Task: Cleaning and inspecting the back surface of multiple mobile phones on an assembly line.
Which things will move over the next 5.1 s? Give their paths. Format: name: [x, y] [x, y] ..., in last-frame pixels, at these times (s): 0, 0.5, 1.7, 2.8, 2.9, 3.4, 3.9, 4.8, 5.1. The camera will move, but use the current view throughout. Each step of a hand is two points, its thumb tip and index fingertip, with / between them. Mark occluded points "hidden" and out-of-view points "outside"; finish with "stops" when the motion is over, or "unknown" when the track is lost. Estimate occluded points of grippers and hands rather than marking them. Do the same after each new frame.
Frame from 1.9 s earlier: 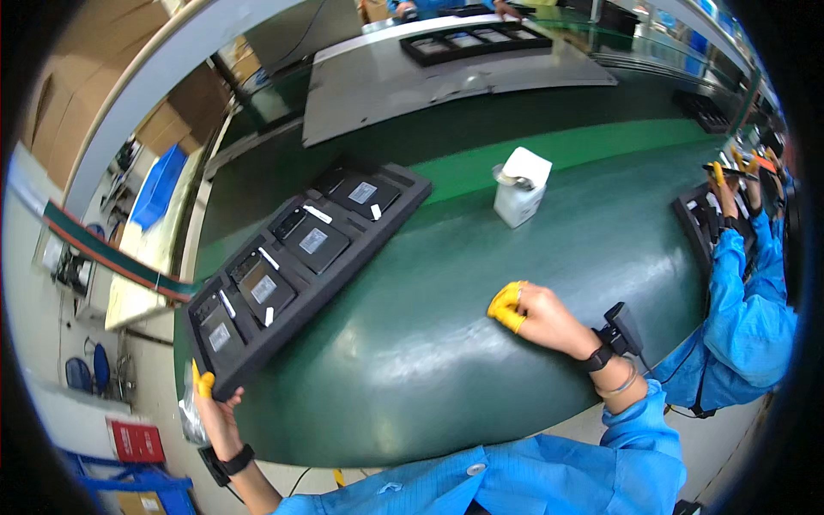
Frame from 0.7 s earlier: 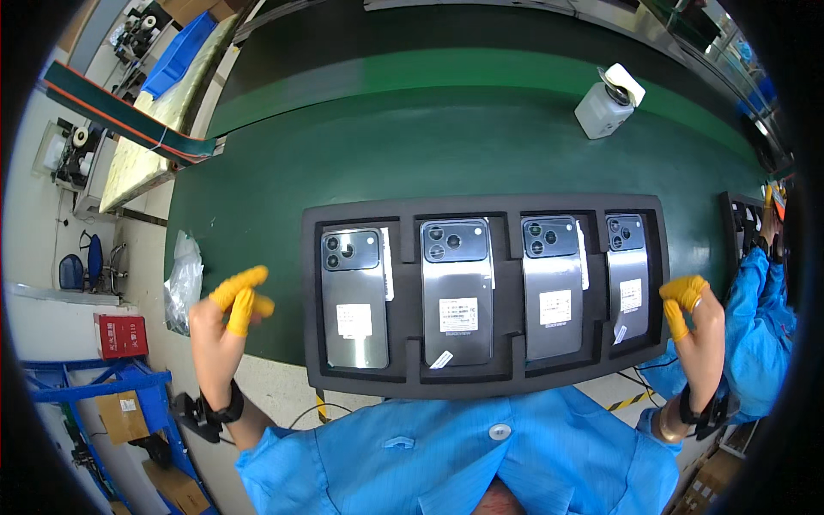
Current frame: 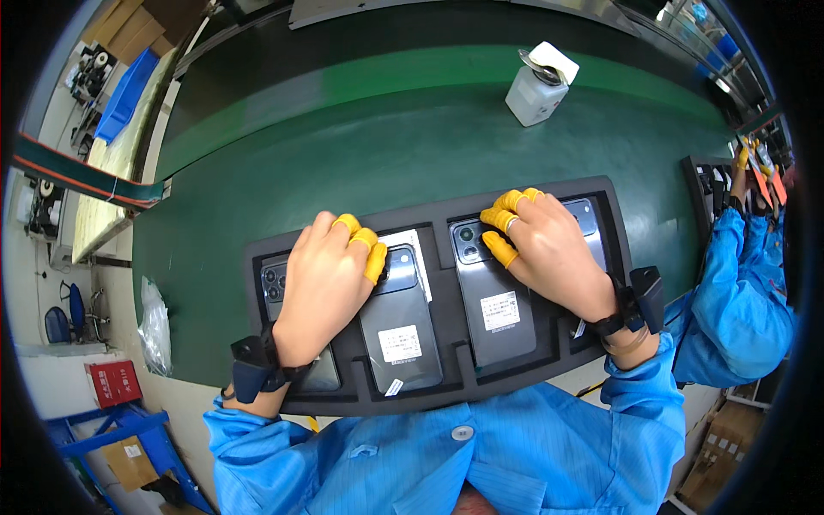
dark blue smartphone: [294, 324] [294, 324] [296, 334] [294, 282] stops
dark blue smartphone: [397, 319] [395, 320] [383, 268] stops
dark blue smartphone: [493, 294] [495, 305] [496, 256] stops
dark blue smartphone: [586, 257] [586, 257] [576, 279] [580, 236] stops
clear protective plastic films: hidden hidden hidden hidden hidden [483, 258] [492, 262] [586, 230] [589, 227]
left hand: [374, 257]/[368, 246] [368, 265]/[371, 246] [281, 278]/[282, 260] [476, 360]/[467, 335] [468, 342]/[466, 332] [453, 341]/[457, 336] [477, 362]/[464, 338] [560, 322]/[558, 303] [555, 309]/[556, 302]
right hand: [491, 245]/[495, 225] [478, 254]/[492, 232] [577, 222]/[581, 205] [543, 311]/[523, 282] [523, 341]/[497, 306] [512, 336]/[496, 309] [501, 309]/[498, 294] [585, 301]/[581, 269] [584, 303]/[583, 267]

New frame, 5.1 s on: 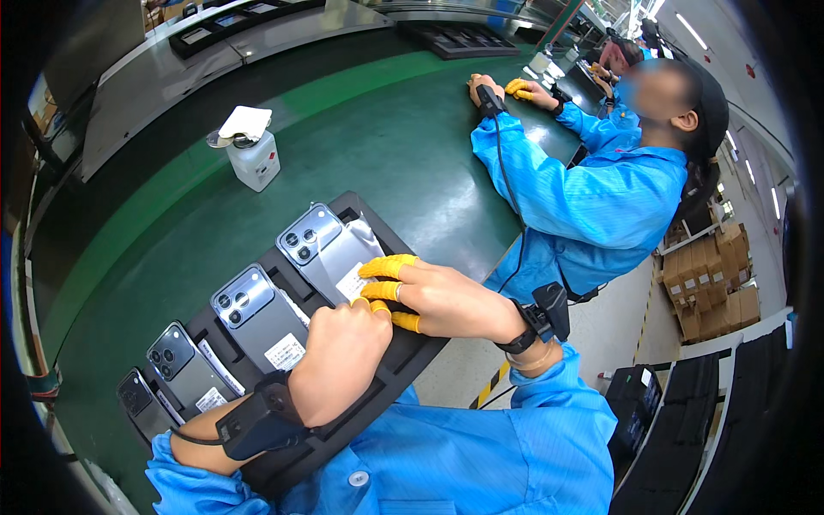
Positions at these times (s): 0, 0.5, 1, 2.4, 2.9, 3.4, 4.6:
clear protective plastic films: [354, 247] [349, 248] [349, 248] [353, 145] [276, 137] [187, 396] [203, 386]
left hand: [366, 337]/[365, 331] [364, 333]/[362, 324] [367, 325]/[354, 319] [383, 365]/[366, 350] [298, 395]/[295, 370] [241, 448]/[229, 442] [232, 454]/[227, 454]
right hand: [395, 315]/[367, 287] [387, 318]/[365, 290] [389, 313]/[369, 291] [371, 160]/[372, 150] [348, 143]/[344, 108] [221, 416]/[198, 407] [259, 425]/[225, 414]

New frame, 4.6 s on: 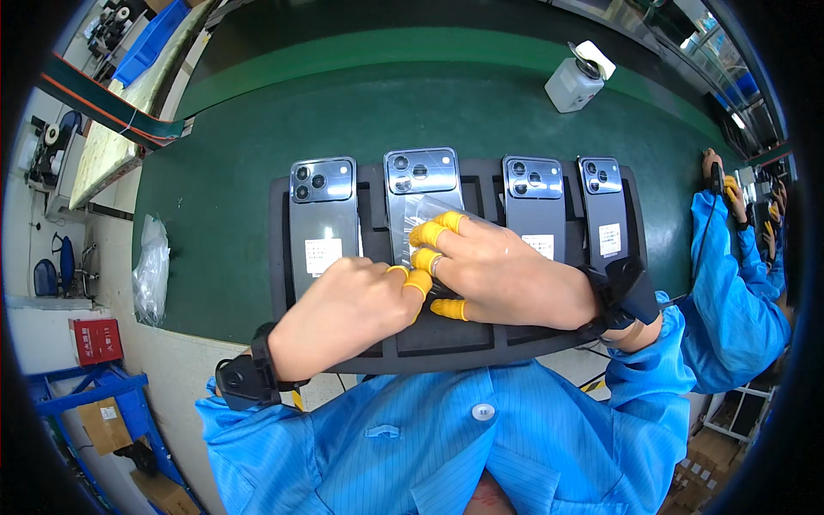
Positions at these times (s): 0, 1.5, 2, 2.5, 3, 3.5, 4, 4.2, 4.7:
clear protective plastic films: [418, 225] [323, 205] [323, 207] [324, 208] [309, 152] [114, 256] [153, 268] stops
left hand: [392, 307]/[388, 303] [318, 317]/[312, 293] [302, 318]/[307, 304] [316, 306]/[308, 284] [303, 285]/[263, 247] [130, 270]/[116, 271] [141, 295]/[136, 284] [120, 312]/[118, 302] [179, 228]/[192, 206]
right hand: [443, 295]/[424, 265] [358, 275]/[338, 247] [361, 278]/[342, 251] [352, 276]/[342, 249] [370, 189]/[355, 169] [599, 57]/[594, 29] [589, 76]/[589, 52] [585, 81]/[582, 61] [578, 79]/[576, 69]

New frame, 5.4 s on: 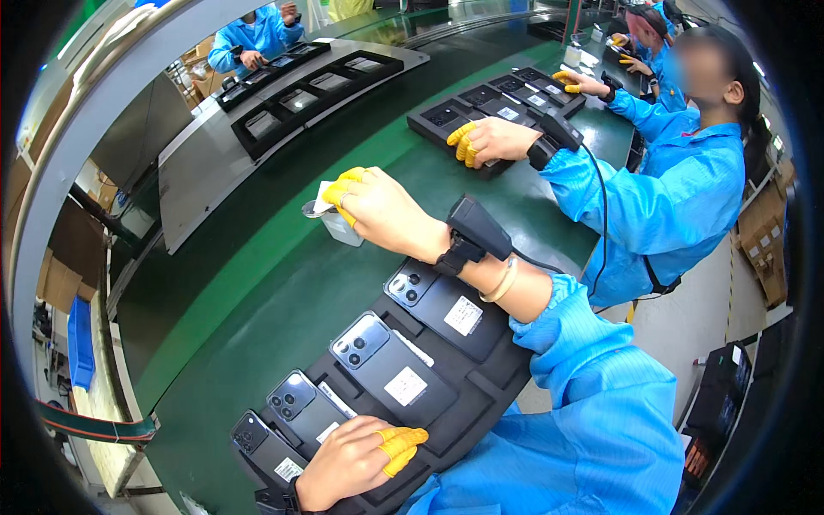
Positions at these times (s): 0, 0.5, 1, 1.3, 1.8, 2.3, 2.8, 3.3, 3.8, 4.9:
white cleaning wipe: [328, 197] [326, 197] [326, 197] [321, 192] [356, 308] [372, 360] [363, 369] [352, 329] [332, 398] [317, 381]
left hand: [406, 455]/[417, 438] [397, 449]/[409, 433] [391, 447]/[403, 431] [383, 443]/[391, 426] [349, 403]/[352, 386] [337, 395]/[332, 375] [326, 391]/[321, 384] [367, 471]/[347, 459] [379, 480]/[369, 473] [380, 477]/[369, 467]
right hand: [345, 210]/[333, 202] [341, 211]/[328, 200] [341, 211]/[329, 200] [335, 193]/[323, 180] [351, 289]/[334, 293] [351, 357]/[325, 346] [354, 377]/[335, 361] [327, 355]/[308, 344] [341, 411]/[304, 413] [326, 405]/[302, 404]

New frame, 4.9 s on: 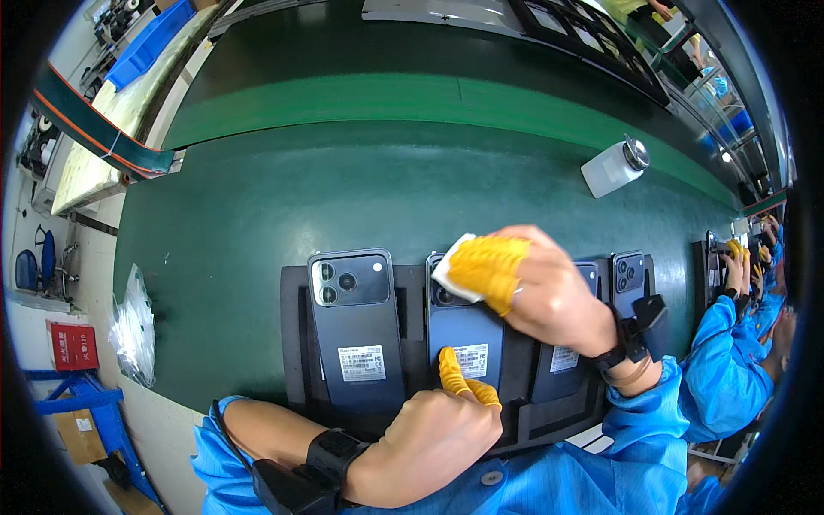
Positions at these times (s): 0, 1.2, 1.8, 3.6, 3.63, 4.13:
white cleaning wipe: [461, 268] [482, 297] [461, 311] [561, 241] [593, 221] [645, 135]
left hand: [462, 420]/[457, 402] [453, 416]/[457, 386] [465, 418]/[460, 397] [468, 413]/[457, 392] [467, 414]/[455, 389] [459, 415]/[445, 387]
right hand: [489, 308]/[468, 288] [510, 328]/[486, 307] [487, 341]/[477, 326] [578, 252]/[568, 239] [603, 226]/[594, 212] [654, 146]/[654, 124]

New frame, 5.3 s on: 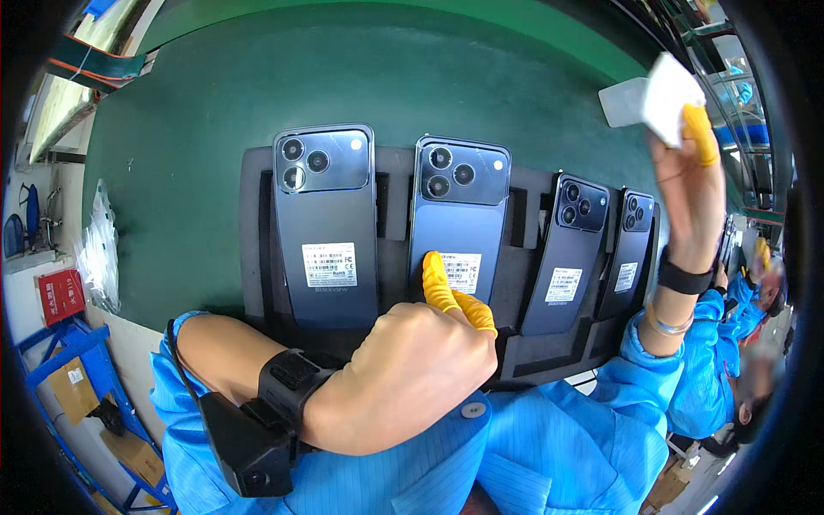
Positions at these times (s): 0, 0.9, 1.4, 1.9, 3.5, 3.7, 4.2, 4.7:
white cleaning wipe: [669, 99] [482, 196] hidden hidden [504, 189] [487, 140] [467, 204] [437, 166]
right hand: [702, 127]/[686, 93] [502, 234]/[484, 207] unknown

